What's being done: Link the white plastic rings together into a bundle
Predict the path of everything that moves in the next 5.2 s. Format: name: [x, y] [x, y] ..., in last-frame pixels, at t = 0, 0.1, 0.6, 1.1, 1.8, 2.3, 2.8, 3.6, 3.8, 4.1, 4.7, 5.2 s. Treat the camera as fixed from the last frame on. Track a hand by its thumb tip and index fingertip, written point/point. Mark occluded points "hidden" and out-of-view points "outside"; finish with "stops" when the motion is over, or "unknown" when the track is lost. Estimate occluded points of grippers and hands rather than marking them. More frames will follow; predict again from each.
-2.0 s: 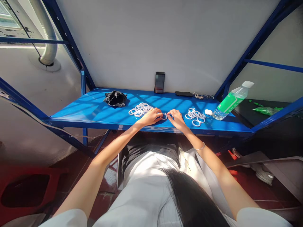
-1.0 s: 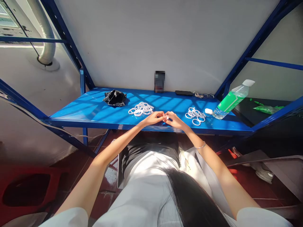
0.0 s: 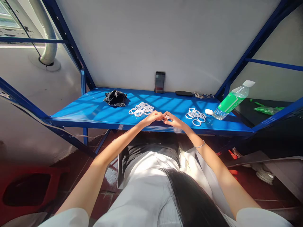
white linked rings: [165, 117] [167, 117] [169, 116] [167, 118] [165, 115] [165, 117] [165, 117] [165, 113] [161, 112] hidden hidden hidden
white linked rings: hidden hidden hidden hidden hidden hidden hidden hidden [191, 112] [186, 112] [176, 112] [177, 108]
left hand: [166, 113]/[158, 120] [165, 112]/[160, 119] [154, 107]/[154, 109] [163, 115]/[162, 115] [166, 115]/[165, 118] [168, 118]/[162, 121] [169, 119]/[160, 120] [166, 112]/[162, 117] [161, 112]/[160, 114] [160, 114]/[160, 113] [161, 113]/[159, 113] [162, 114]/[162, 111]
right hand: [164, 121]/[164, 121] [164, 121]/[163, 119] [169, 117]/[166, 114] [169, 116]/[165, 114] [166, 114]/[165, 116] [165, 117]/[168, 122] [164, 122]/[170, 121] [165, 119]/[166, 118] [168, 113]/[166, 111] [181, 109]/[182, 105] [177, 113]/[173, 111] [177, 109]/[175, 106]

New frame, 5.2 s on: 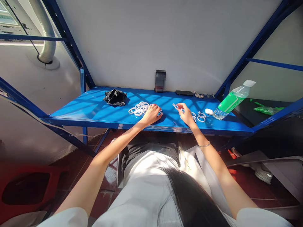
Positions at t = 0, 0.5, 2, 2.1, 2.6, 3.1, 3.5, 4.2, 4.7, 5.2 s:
white linked rings: [178, 108] [164, 114] [167, 117] [167, 116] [159, 111] hidden hidden hidden hidden hidden
white linked rings: hidden [184, 113] [184, 113] [184, 113] [182, 113] [180, 113] [181, 113] [171, 112] [168, 118] [165, 118]
left hand: [162, 113]/[162, 111] [164, 114]/[164, 117] unknown
right hand: [177, 108]/[175, 105] [167, 116]/[165, 112] [167, 116]/[172, 123] [167, 115]/[172, 122] [176, 112]/[176, 106] [179, 112]/[177, 111] [179, 112]/[179, 110] [171, 111]/[170, 109] [167, 114]/[167, 112] [165, 115]/[165, 116]

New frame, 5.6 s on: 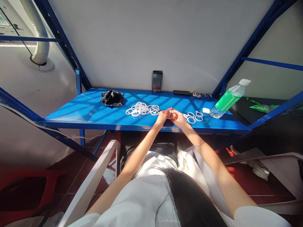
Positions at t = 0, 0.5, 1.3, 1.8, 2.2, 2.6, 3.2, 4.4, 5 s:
white linked rings: [169, 113] [169, 112] [155, 110] hidden hidden hidden hidden hidden hidden
white linked rings: [184, 116] [184, 116] [184, 116] [184, 116] [182, 113] [175, 110] [160, 114] [162, 116] [162, 118]
left hand: [171, 107]/[167, 115] [168, 108]/[166, 117] [155, 111]/[157, 110] [161, 108]/[163, 107] [157, 111]/[160, 110] [160, 111]/[161, 109] [163, 113]/[161, 115] [165, 116]/[163, 120] [167, 118]/[156, 121]
right hand: [170, 108]/[172, 110] [170, 109]/[172, 110] [182, 110]/[181, 107] [184, 112]/[184, 111] [185, 109]/[182, 109] [176, 107]/[174, 106] [162, 112]/[162, 111] [162, 112]/[165, 118] [163, 111]/[168, 118]

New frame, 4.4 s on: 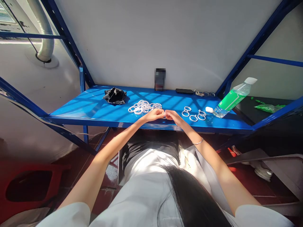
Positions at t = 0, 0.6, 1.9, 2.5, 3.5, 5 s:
white plastic ring: [187, 108] [187, 108] [182, 104] [167, 114] [165, 116] [157, 108]
white plastic ring: [185, 113] [185, 113] [185, 113] [185, 113] [185, 113] [174, 112]
left hand: [168, 114]/[165, 119] [169, 116]/[159, 119] [163, 111]/[165, 107] [169, 115]/[166, 118] [170, 119]/[167, 122] [157, 106]/[157, 103]
right hand: [164, 111]/[167, 116] [165, 109]/[170, 117] [181, 105]/[181, 108] [167, 113]/[167, 115] [165, 117]/[167, 121] [174, 111]/[171, 111]

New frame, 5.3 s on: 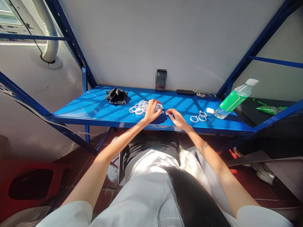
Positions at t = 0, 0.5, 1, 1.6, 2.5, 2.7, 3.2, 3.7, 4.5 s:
white plastic ring: [168, 113] [167, 114] [168, 116] [166, 116] [167, 117] [168, 117] [169, 113] [158, 102] hidden
white plastic ring: [194, 119] [194, 119] [194, 119] [194, 119] [194, 119] [194, 119] [194, 119] [184, 116] [171, 112]
left hand: [160, 108]/[161, 105] [168, 114]/[167, 117] [170, 116]/[168, 118] [171, 119]/[167, 121] [172, 119]/[170, 121] [171, 120]/[168, 122] [171, 114]/[167, 118] [161, 107]/[162, 107] [162, 109]/[163, 107]
right hand: [168, 114]/[165, 113] [168, 113]/[167, 111] [168, 114]/[168, 113] [167, 116]/[168, 117] [167, 116]/[170, 115] [168, 116]/[170, 115] [170, 112]/[171, 111] [182, 113]/[183, 112] [172, 114]/[171, 115]

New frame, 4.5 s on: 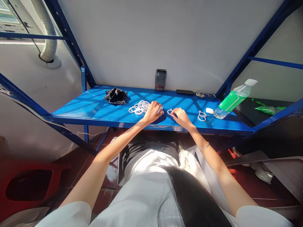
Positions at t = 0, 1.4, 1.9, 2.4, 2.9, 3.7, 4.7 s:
white plastic ring: [170, 112] [169, 117] [169, 117] [169, 112] [153, 106] hidden hidden
white linked rings: [202, 116] [202, 116] [202, 116] [202, 116] [190, 114] [176, 112] [166, 113]
left hand: [161, 109]/[162, 107] [173, 120]/[163, 120] [174, 119]/[167, 122] [172, 113]/[165, 118] [155, 106]/[155, 107] [161, 109]/[161, 107] [168, 113]/[166, 116]
right hand: [172, 114]/[171, 115] [167, 119]/[168, 120] [168, 119]/[168, 122] [170, 114]/[170, 113] [188, 112]/[190, 109] [173, 112]/[175, 114] [165, 109]/[167, 115]

